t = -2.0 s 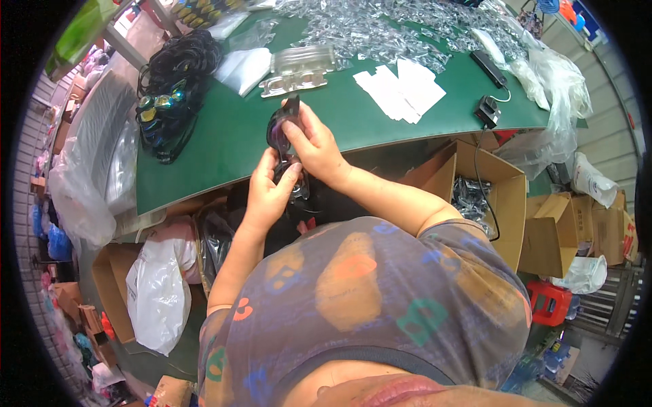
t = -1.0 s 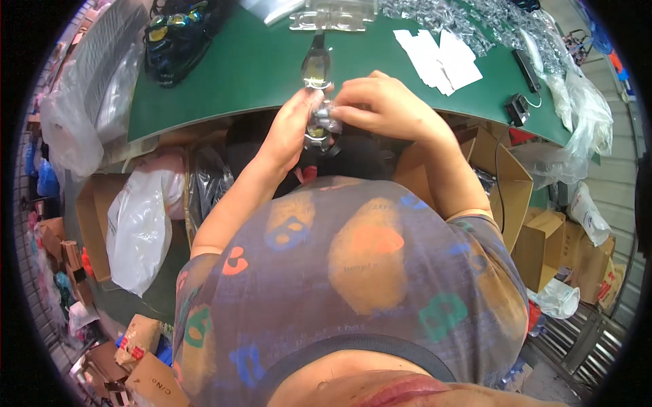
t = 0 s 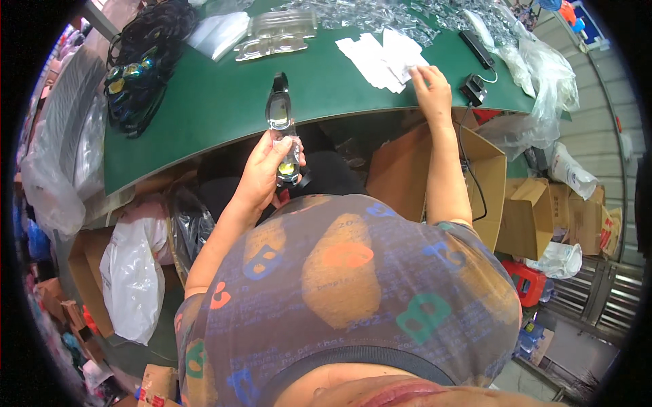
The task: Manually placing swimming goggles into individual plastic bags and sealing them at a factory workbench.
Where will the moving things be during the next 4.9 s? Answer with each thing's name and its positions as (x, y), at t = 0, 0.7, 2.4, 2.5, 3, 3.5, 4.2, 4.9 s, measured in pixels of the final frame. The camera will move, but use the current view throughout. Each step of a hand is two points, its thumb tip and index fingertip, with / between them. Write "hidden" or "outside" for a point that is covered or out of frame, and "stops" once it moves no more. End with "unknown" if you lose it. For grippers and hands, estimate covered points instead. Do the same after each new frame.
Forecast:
black swimming goggles with mirrored lenses: (283, 132) (281, 132) (271, 146) (262, 139) (222, 142) (263, 129) (251, 162) (253, 193)
white paper insert card: (416, 63) (289, 130) (265, 135) (253, 127) (217, 123) (265, 137) (254, 158) (253, 195)
left hand: (288, 139)/(296, 125) (282, 139)/(295, 124) (268, 153)/(284, 137) (258, 150)/(277, 125) (228, 143)/(230, 122) (276, 152)/(278, 136) (250, 177)/(265, 163) (240, 176)/(265, 178)
right hand: (409, 72)/(411, 71) (291, 137)/(284, 129) (288, 123)/(281, 117) (305, 99)/(286, 107) (311, 100)/(291, 99) (257, 93)/(257, 79) (264, 102)/(247, 105) (281, 159)/(247, 154)

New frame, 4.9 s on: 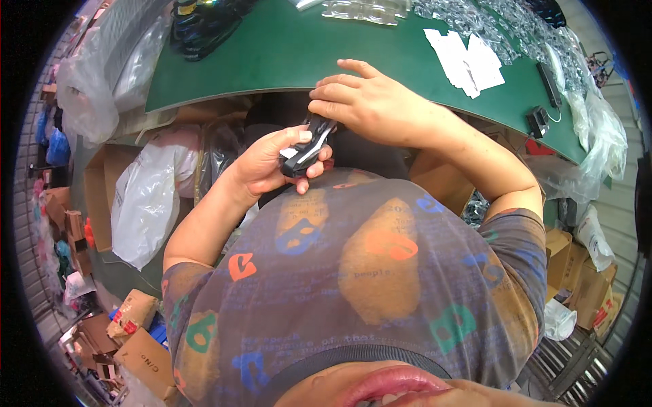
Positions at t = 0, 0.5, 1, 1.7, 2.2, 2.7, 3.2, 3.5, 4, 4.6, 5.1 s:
black swimming goggles with mirrored lenses: (310, 144) (317, 126) (385, 82) (392, 91) (425, 69) (414, 63) (412, 62) (411, 60) (413, 61) stops
stack of clear plastic bags: (306, 3) (306, 3) (306, 3) outside outside outside outside outside outside (288, 22) (287, 23)
left hand: (302, 122)/(325, 133) (304, 134)/(308, 95) (334, 47)/(334, 34) outside outside outside outside outside outside (249, 18)/outside outside
right hand: (348, 120)/(316, 103) (339, 149)/(333, 131) (369, 108)/(373, 108) (375, 112)/(382, 112) (404, 86)/(406, 82) (397, 81)/(399, 77) stops

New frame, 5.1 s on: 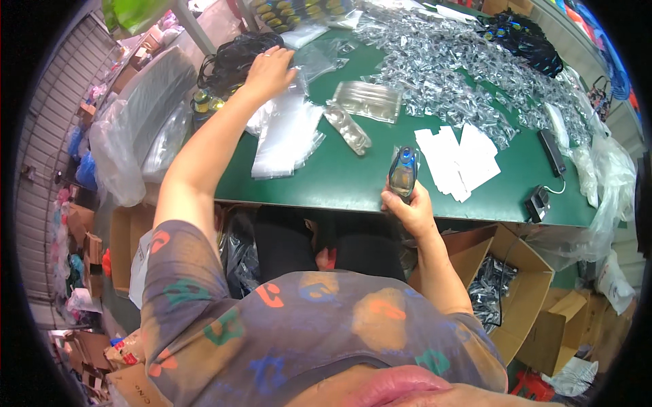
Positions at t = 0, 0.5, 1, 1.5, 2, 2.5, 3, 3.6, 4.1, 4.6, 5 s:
black swimming goggles with mirrored lenses: (403, 174) (402, 176) (403, 172) (405, 178) (398, 187) (399, 181) (397, 180) (411, 168) (411, 169) (420, 171) (372, 232)
clear plastic zip bag: (320, 59) (320, 59) (320, 59) (320, 59) (320, 59) (314, 55) (287, 100) (276, 123) (281, 138) (310, 184) (334, 255)
clear plastic zip bag: (289, 77) (288, 37) (281, 107) (300, 106) hidden hidden hidden hidden hidden hidden hidden
left hand: (293, 68)/(296, 55) (263, 25)/(263, 15) (263, 73)/(264, 75) (295, 75)/(295, 61) (258, 130)/(280, 117) (328, 69)/(327, 54) (273, 137)/(279, 125) (260, 147)/(267, 133) (262, 140)/(266, 132) (302, 177)/(303, 176) (315, 246)/(318, 242)
right hand: (382, 196)/(388, 190) (381, 198)/(386, 192) (383, 195)/(386, 181) (381, 199)/(387, 194) (377, 209)/(385, 201) (378, 205)/(384, 197) (377, 205)/(382, 193) (391, 188)/(392, 177) (391, 182)/(392, 173) (398, 189)/(401, 179) (352, 269)/(356, 247)

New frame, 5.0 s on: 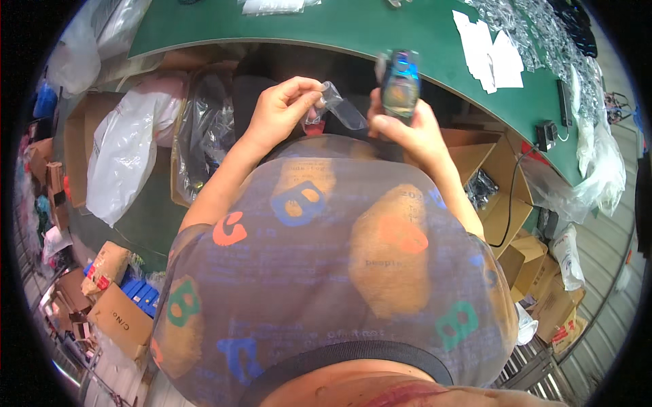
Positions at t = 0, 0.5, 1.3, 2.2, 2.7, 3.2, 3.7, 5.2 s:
black swimming goggles with mirrored lenses: (400, 85) (351, 74) (348, 91) (338, 112) (339, 103) (339, 96) (333, 101) (334, 102)
clear plastic zip bag: (342, 107) (336, 105) (331, 116) (337, 100) (316, 73) (331, 79) (330, 92) (333, 94)
left hand: (317, 95)/(322, 91) (331, 105)/(323, 101) (327, 106)/(323, 103) (321, 89)/(322, 83) (330, 101)/(326, 98) (327, 106)/(326, 103) (330, 99)/(342, 97) (321, 98)/(322, 94)
right hand: (371, 124)/(372, 101) (342, 106)/(343, 81) (341, 117)/(343, 93) (343, 133)/(354, 115) (338, 109)/(346, 114) (339, 103)/(335, 107) (335, 109)/(325, 112) (340, 107)/(339, 99)

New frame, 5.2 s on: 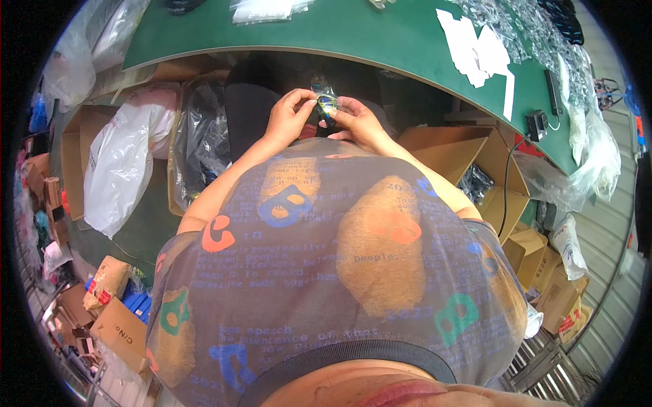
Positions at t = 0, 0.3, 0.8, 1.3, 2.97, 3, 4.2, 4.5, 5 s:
black swimming goggles with mirrored lenses: (326, 107) (326, 103) (325, 107) (332, 126) (348, 129) (350, 129) (357, 133) stops
clear plastic zip bag: (324, 99) (324, 95) (325, 105) (333, 123) (348, 121) (350, 121) (356, 122) stops
left hand: (313, 103)/(313, 99) (315, 104)/(315, 100) (321, 113)/(308, 111) (317, 127)/(300, 124) (337, 109)/(337, 109) (337, 106)/(336, 108) (355, 119)/(355, 73) (357, 118)/(355, 75) (361, 121)/(359, 78)
right hand: (332, 111)/(330, 103) (329, 104)/(332, 100) (339, 108)/(340, 104) (352, 83)/(332, 85) (365, 96)/(341, 103) (372, 95)/(347, 100) (377, 111)/(378, 104) (376, 111)/(375, 107) (372, 113)/(370, 106)

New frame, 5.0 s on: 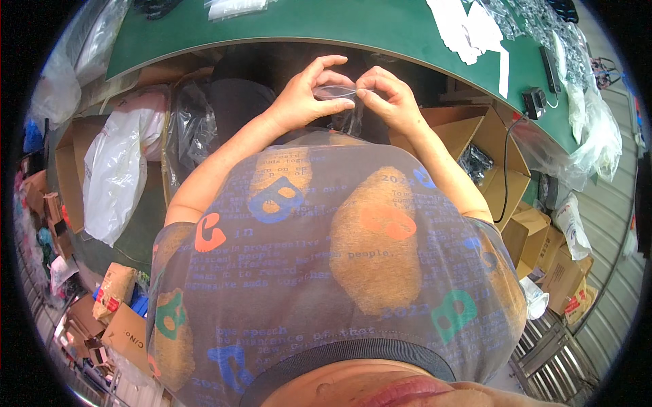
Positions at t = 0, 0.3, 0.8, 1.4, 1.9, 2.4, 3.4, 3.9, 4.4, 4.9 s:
black swimming goggles with mirrored lenses: (345, 120) (345, 120) (347, 118) (347, 118) (348, 116) (349, 118) (366, 123) (347, 113) (351, 114) (465, 169)
clear plastic zip bag: (343, 109) (343, 110) (347, 113) (345, 108) (345, 106) (346, 108) (366, 122) (345, 104) (351, 111) (468, 164)
left hand: (348, 106)/(344, 62) (349, 106)/(344, 65) (345, 98)/(347, 92) (350, 104)/(340, 54) (349, 103)/(335, 48) (351, 102)/(336, 49) (361, 110)/(349, 51) (344, 91)/(343, 75) (332, 105)/(329, 101) (329, 81)/(325, 77)
right hand: (359, 97)/(358, 90) (357, 95)/(356, 90) (355, 94)/(356, 90) (359, 94)/(358, 88) (357, 89)/(357, 84) (351, 90)/(351, 83) (342, 94)/(346, 92) (360, 90)/(359, 77) (373, 111)/(368, 101) (492, 165)/(489, 161)

